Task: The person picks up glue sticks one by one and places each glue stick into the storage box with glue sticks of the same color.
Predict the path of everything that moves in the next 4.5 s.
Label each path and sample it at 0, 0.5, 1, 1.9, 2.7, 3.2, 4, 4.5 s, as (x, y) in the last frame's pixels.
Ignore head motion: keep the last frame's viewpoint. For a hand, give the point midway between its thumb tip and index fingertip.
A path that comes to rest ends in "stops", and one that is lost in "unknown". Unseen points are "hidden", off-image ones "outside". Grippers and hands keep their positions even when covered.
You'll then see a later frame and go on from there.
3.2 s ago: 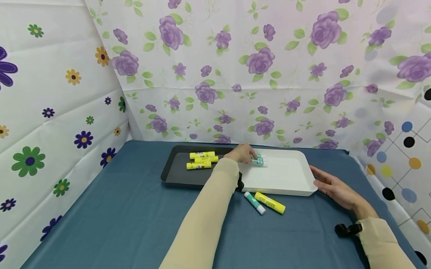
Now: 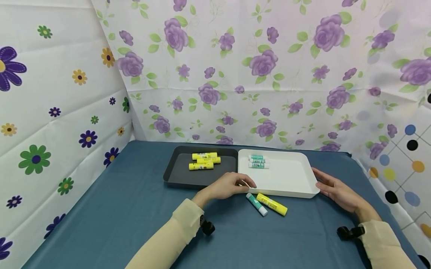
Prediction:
green and white glue stick: (257, 204) (257, 204) (256, 206) (255, 212) (255, 213) (254, 211) (253, 186) (255, 175)
left hand: (249, 187) (249, 195) (248, 198) (247, 205) (247, 208) (246, 206) (245, 184) (248, 173)

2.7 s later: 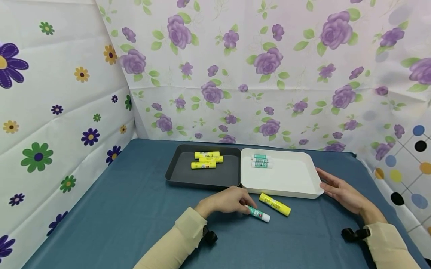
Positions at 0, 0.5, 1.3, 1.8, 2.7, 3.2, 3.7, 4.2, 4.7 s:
green and white glue stick: (258, 214) (257, 211) (257, 186) (259, 175) (266, 158) (266, 158) (266, 159) (263, 162) (263, 167)
left hand: (250, 208) (249, 207) (249, 184) (251, 173) (258, 157) (258, 157) (258, 158) (257, 162) (256, 164)

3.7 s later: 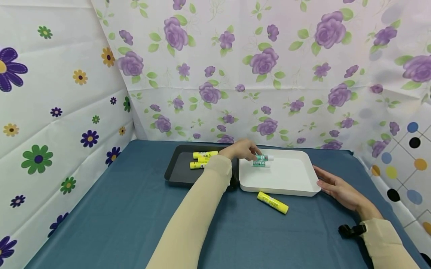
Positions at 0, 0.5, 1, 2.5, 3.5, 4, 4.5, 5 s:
green and white glue stick: (263, 158) (260, 161) (260, 166) stops
left hand: (255, 157) (255, 161) (254, 163) (256, 160) (254, 173) (256, 183) (259, 189) (260, 193)

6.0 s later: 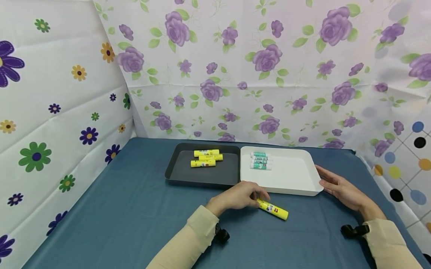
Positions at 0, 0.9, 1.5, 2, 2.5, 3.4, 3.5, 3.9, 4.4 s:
yellow glue stick: (273, 209) (271, 212) (272, 213) (273, 213) (273, 214) (263, 189) (260, 184) (238, 167) (216, 161)
left hand: (261, 201) (261, 205) (261, 207) (262, 207) (263, 207) (252, 183) (248, 179) (228, 164) (207, 158)

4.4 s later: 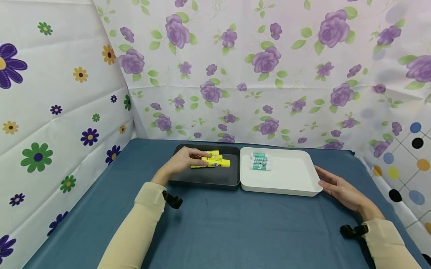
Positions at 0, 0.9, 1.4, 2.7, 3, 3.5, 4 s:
yellow glue stick: (215, 161) (208, 166) stops
left hand: (207, 158) (202, 162) (201, 165) (202, 168) (203, 168) (207, 161) (210, 156)

